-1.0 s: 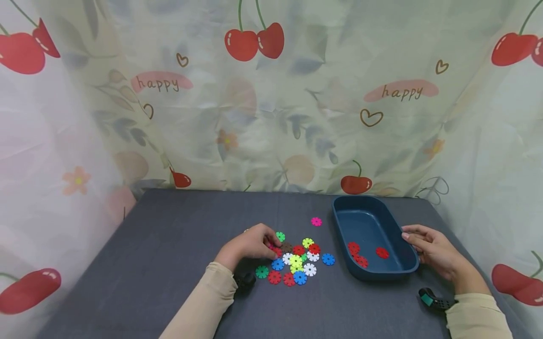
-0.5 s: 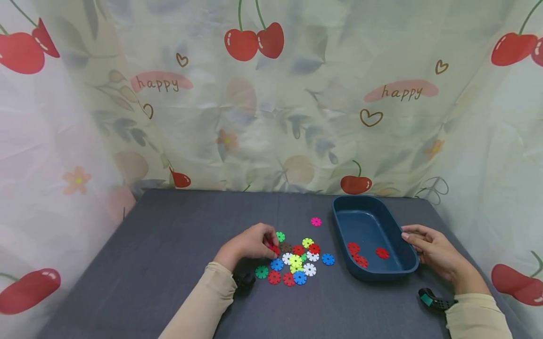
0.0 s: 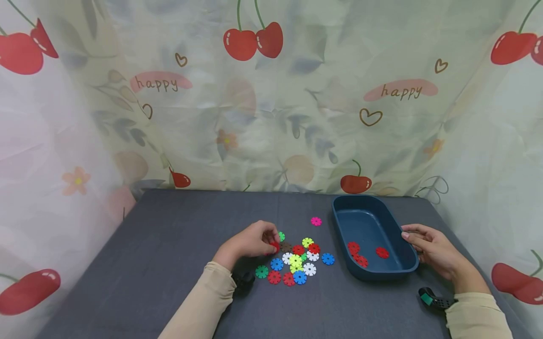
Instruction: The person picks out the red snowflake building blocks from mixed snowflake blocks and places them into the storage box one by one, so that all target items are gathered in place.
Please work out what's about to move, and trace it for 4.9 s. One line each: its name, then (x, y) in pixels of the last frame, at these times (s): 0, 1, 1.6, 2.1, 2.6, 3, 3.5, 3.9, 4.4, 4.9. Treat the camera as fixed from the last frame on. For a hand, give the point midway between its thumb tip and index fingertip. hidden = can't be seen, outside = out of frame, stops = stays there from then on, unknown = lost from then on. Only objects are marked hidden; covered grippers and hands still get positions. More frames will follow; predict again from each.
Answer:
red snowflake block: (275, 245) (309, 237) (343, 239) (347, 245) (351, 248) (361, 254) stops
left hand: (277, 244) (312, 237) (343, 237) (347, 242) (348, 244) (342, 238) (321, 227) (309, 236) (304, 245) (302, 244)

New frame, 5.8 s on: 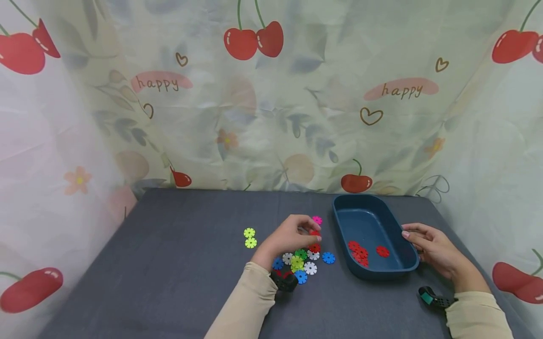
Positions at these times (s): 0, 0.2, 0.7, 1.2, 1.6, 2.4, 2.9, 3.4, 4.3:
red snowflake block: (315, 234) (325, 237) (345, 245) (348, 246) (349, 245) (372, 254) stops
left hand: (319, 234) (329, 236) (346, 243) (348, 243) (349, 243) (333, 227) (316, 227) (317, 238) (315, 243)

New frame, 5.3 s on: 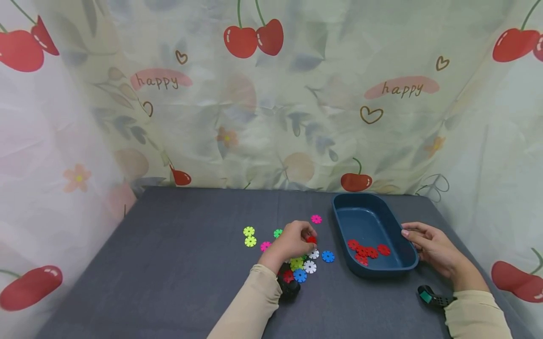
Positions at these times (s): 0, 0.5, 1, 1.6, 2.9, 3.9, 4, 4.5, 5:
red snowflake block: (311, 239) (316, 234) (325, 233) (336, 237) (350, 245) (361, 256) stops
left hand: (315, 240) (320, 234) (329, 233) (339, 236) (351, 243) (315, 212) (308, 214) (285, 246) (277, 267)

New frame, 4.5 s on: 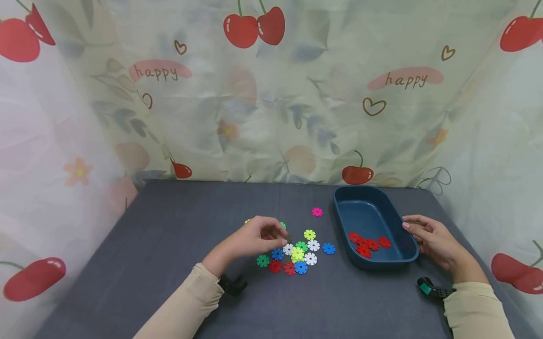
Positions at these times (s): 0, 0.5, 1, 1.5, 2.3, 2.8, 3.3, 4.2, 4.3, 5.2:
red snowflake block: (276, 266) (276, 266) (277, 268) (275, 267) (287, 254) (315, 249) (344, 241) (353, 240) (359, 247) (359, 247)
left hand: (286, 239) (279, 260) (279, 264) (278, 265) (289, 252) (315, 245) (342, 235) (350, 232) (350, 233) (317, 240)

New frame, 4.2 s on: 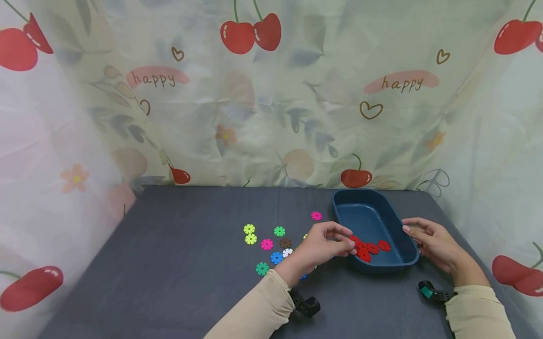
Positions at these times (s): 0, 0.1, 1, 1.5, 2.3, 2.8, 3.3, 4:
red snowflake block: (290, 274) (290, 274) (290, 274) (290, 274) (289, 274) (290, 274) (303, 264) (343, 237)
left hand: (350, 236) (350, 236) (316, 244) (293, 264) (292, 270) (293, 273) (304, 262) (343, 233)

